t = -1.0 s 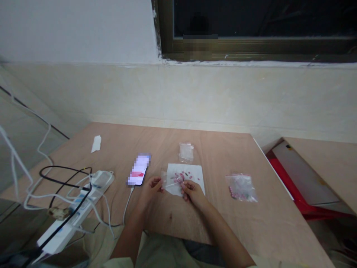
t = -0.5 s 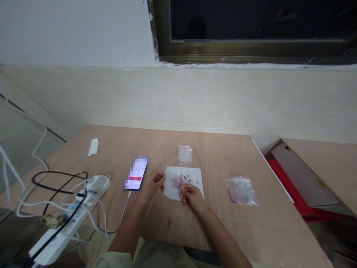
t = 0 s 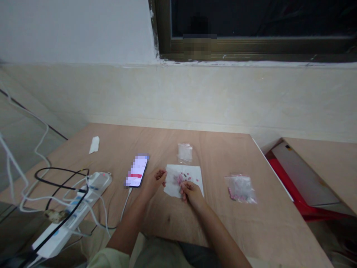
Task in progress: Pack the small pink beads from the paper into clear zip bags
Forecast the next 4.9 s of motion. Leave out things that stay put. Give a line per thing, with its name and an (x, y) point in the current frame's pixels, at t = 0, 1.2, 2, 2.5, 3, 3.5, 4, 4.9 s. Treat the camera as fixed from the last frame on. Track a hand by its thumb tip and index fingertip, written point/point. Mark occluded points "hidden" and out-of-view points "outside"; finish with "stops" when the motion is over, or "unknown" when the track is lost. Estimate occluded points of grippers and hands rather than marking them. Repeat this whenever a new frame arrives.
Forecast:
clear zip bag: (175, 180) (176, 181) (184, 187) (180, 185) (180, 179) (183, 189) (184, 171) (185, 153)
left hand: (168, 174)/(166, 175) (166, 185)/(164, 184) (177, 181)/(179, 182) (176, 177)/(178, 180) (176, 175)/(176, 178) (179, 179)/(180, 183) (168, 167)/(171, 169) (164, 180)/(166, 180)
right hand: (181, 184)/(182, 188) (186, 179)/(187, 181) (189, 177)/(190, 177) (186, 179)/(186, 182) (185, 175)/(184, 179) (185, 177)/(187, 181) (186, 171)/(188, 176) (228, 179)/(234, 177)

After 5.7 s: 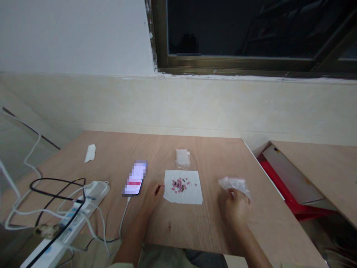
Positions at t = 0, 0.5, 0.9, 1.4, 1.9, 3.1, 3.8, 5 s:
clear zip bag: (233, 186) (192, 186) (185, 192) (182, 195) (181, 192) (172, 189) (172, 188) hidden
left hand: (163, 187)/(165, 189) (176, 182)/(179, 180) (179, 196)/(179, 199) (180, 193)/(178, 197) (182, 196)/(182, 200) (164, 189)/(163, 192) (164, 190)/(162, 192) unknown
right hand: (232, 193)/(229, 191) (202, 181)/(201, 185) (191, 186)/(192, 185) (181, 188)/(183, 195) (181, 193)/(176, 190) (181, 190)/(182, 194) (189, 181)/(189, 185) (187, 171)/(189, 168)

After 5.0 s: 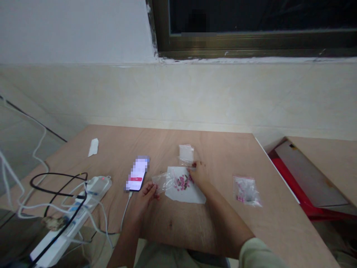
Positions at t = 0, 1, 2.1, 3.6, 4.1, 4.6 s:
clear zip bag: hidden (172, 180) (184, 186) (183, 187) (184, 151) (186, 153)
right hand: (190, 168)/(193, 165) (191, 171)/(188, 174) (190, 180)/(191, 184) (188, 185)/(191, 191) (187, 151)/(188, 152) (196, 157)/(198, 156)

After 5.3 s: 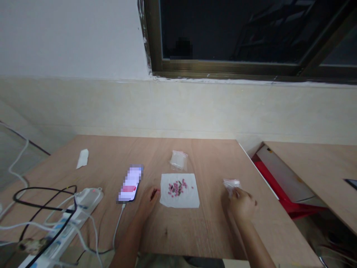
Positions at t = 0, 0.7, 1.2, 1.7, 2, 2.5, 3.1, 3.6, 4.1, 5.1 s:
clear zip bag: (233, 187) (178, 190) (177, 191) (174, 188) (176, 188) (173, 189) (168, 190) (169, 191) stops
left hand: (159, 192)/(161, 194) (175, 192)/(175, 195) (176, 195)/(172, 199) (170, 185)/(167, 190) (173, 192)/(172, 195) (166, 190)/(164, 194) (161, 192)/(159, 194) (162, 188)/(160, 191) (163, 188)/(159, 197) (165, 198)/(163, 204)
right hand: (236, 191)/(234, 191) (188, 192)/(181, 187) (175, 188)/(179, 194) (179, 186)/(182, 190) (181, 188)/(177, 188) (182, 184)/(183, 185) (177, 192)/(180, 197) stops

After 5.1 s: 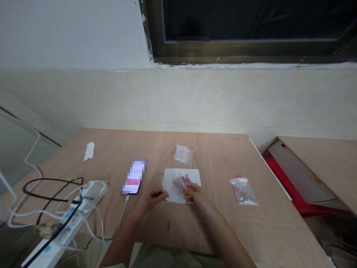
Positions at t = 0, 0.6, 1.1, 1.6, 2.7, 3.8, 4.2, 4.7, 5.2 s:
clear zip bag: (173, 185) (180, 193) (182, 190) (181, 191) hidden (185, 156) stops
clear zip bag: (243, 191) (243, 191) (243, 191) (243, 191) (243, 191) (202, 184) (184, 181) (177, 190) (178, 184)
left hand: (167, 195)/(165, 200) (174, 185)/(176, 186) (175, 184)/(173, 189) (179, 185)/(179, 188) (158, 184)/(160, 187) (172, 184)/(174, 177) (178, 183)/(176, 185) (175, 188)/(171, 194) (175, 191)/(174, 195)

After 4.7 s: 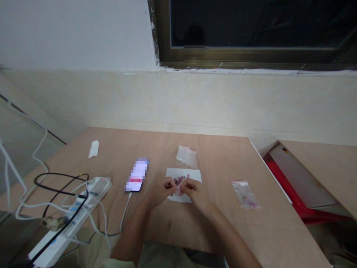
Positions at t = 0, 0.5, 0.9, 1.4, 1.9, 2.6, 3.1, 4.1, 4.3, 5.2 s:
clear zip bag: (179, 188) (180, 182) (178, 183) (172, 186) (174, 183) (174, 183) (184, 188) (186, 190) (186, 188) (188, 156)
left hand: (177, 186)/(173, 191) (178, 188)/(176, 192) (171, 183)/(170, 187) (165, 185)/(163, 188) (166, 182)/(163, 185) (167, 186)/(164, 188) (178, 178)/(179, 180) (184, 181)/(184, 185) (185, 180)/(184, 185) (162, 189)/(163, 190)
right hand: (182, 185)/(184, 193) (184, 185)/(182, 185) (185, 182)/(186, 181) (183, 187)/(183, 191) (184, 187)/(185, 191) (187, 182)/(187, 187) (191, 177)/(189, 176) (188, 181)/(187, 183) (189, 179)/(190, 182) (199, 157)/(200, 158)

